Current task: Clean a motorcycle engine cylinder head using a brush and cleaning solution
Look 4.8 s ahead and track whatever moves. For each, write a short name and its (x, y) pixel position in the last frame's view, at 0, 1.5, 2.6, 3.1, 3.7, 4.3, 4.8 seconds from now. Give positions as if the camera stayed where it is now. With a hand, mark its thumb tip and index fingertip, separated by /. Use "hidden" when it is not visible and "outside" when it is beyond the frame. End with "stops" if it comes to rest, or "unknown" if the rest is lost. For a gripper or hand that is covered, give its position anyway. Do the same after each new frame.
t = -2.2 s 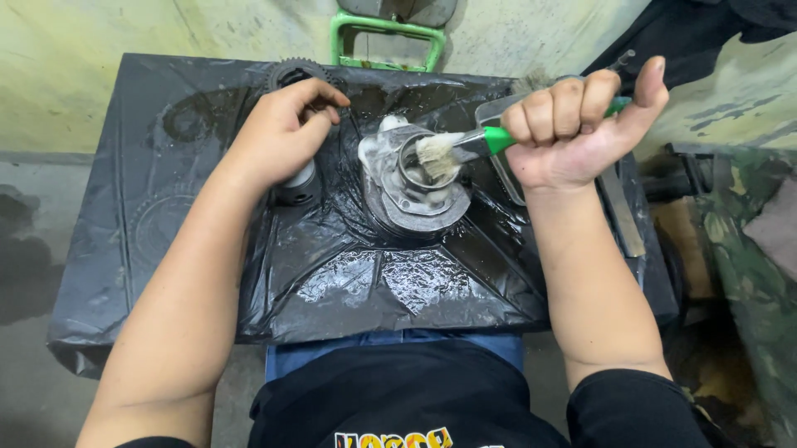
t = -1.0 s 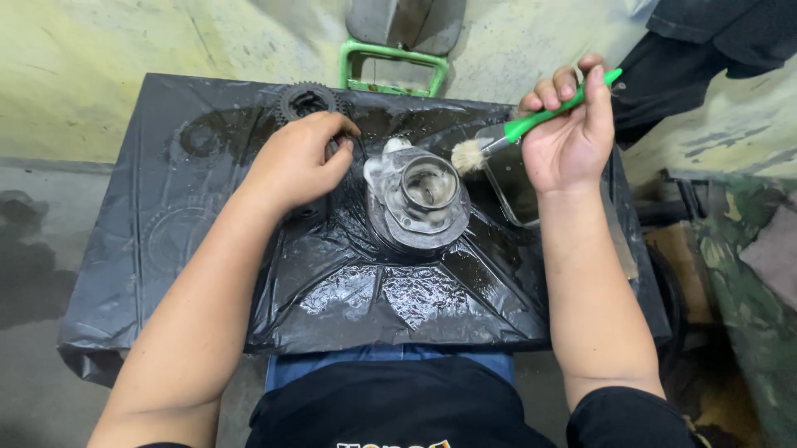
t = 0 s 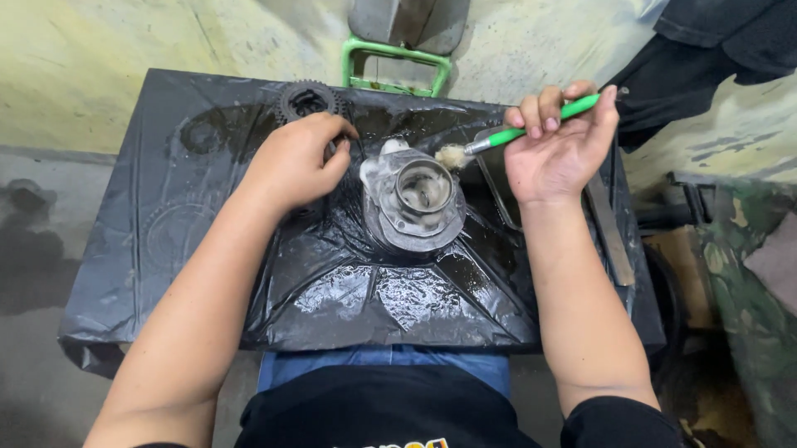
green-handled paintbrush with pale bristles: (518, 131) (514, 135) (536, 192) (531, 175) (536, 180) (534, 185) (536, 187)
left hand: (348, 147)/(352, 137) (330, 140)/(340, 138) (365, 143)/(381, 118) (383, 155)/(399, 122) (391, 168)/(408, 108) (458, 251)/(462, 173) (462, 212)/(459, 176)
right hand: (617, 91)/(574, 92) (506, 104)/(506, 128) (551, 165)/(526, 185) (547, 159)/(519, 166) (556, 162)/(529, 172) (553, 166)/(524, 176) (558, 159)/(527, 181)

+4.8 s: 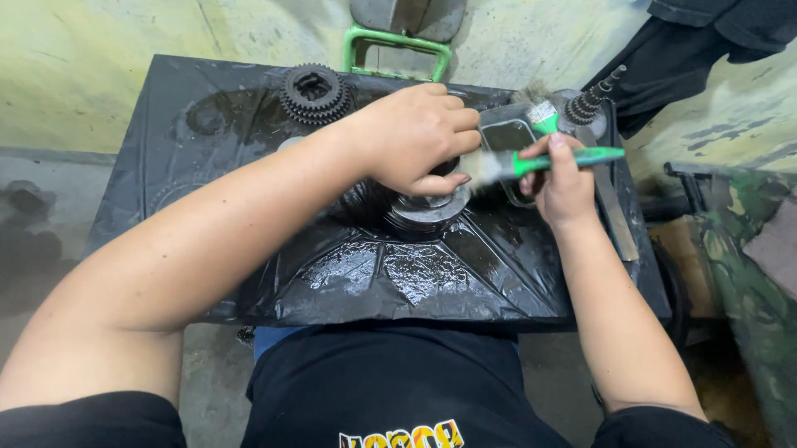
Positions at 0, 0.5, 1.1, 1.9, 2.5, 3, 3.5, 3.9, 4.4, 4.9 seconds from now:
green-handled paintbrush with pale bristles: (536, 163) (538, 170) (536, 172) (537, 175) (533, 180) (532, 176) (536, 167) (530, 167) (539, 176) (533, 175)
left hand: (464, 183)/(460, 148) (468, 173)/(461, 147) (466, 165)/(461, 145) (464, 165)/(457, 142) (464, 167)/(454, 143) (463, 164)/(452, 143) stops
right hand: (556, 134)/(527, 158) (555, 147)/(526, 163) (555, 150)/(522, 168) (556, 153)/(524, 171) (546, 151)/(520, 178) (543, 151)/(519, 173) (552, 149)/(522, 162) (542, 151)/(519, 161) (556, 147)/(528, 174) (551, 155)/(516, 170)

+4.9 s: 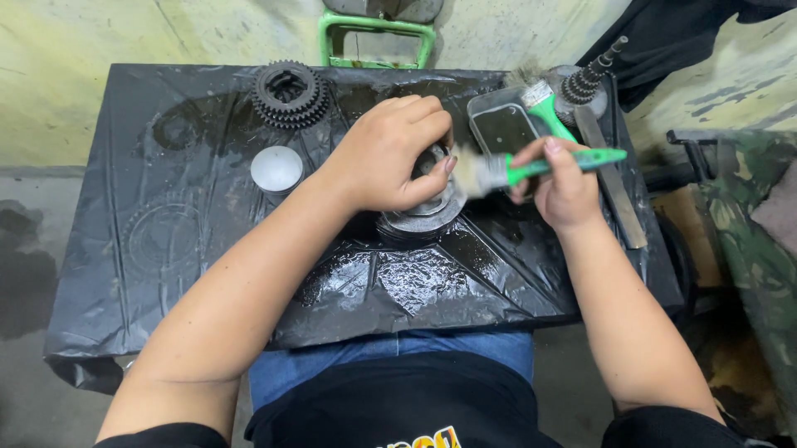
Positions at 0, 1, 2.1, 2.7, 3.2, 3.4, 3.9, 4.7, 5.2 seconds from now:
green-handled paintbrush with pale bristles: (533, 167) (540, 175) (529, 154) (536, 171) (525, 153) (533, 160) (532, 168) (536, 165) (527, 156)
right hand: (551, 144)/(514, 161) (558, 143)/(523, 172) (538, 138)/(510, 146) (549, 142)/(515, 166) (533, 140)/(503, 144) (545, 139)/(512, 155) (546, 144)/(515, 166) (547, 139)/(514, 159) (533, 140)/(506, 148)

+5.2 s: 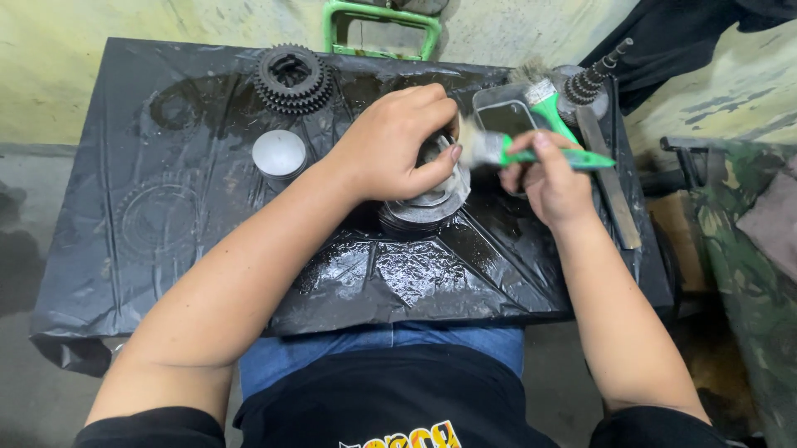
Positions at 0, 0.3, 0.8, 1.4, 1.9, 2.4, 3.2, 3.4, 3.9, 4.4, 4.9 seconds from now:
right hand: (538, 137)/(510, 144) (538, 137)/(508, 147) (545, 133)/(512, 150) (536, 132)/(510, 138) (547, 128)/(524, 160) (548, 132)/(524, 154) (545, 137)/(528, 172) (543, 131)/(521, 158) (547, 135)/(529, 176) (550, 131)/(532, 171) (549, 132)/(524, 165)

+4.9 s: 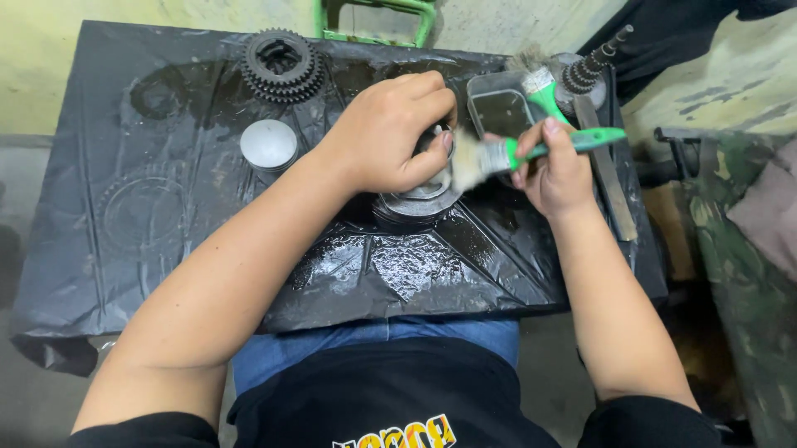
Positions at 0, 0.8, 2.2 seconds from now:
green-handled paintbrush with pale bristles: (533, 149) (527, 135) (554, 120)
right hand: (548, 120)/(522, 155) (536, 125)/(509, 134) (552, 116)/(538, 114)

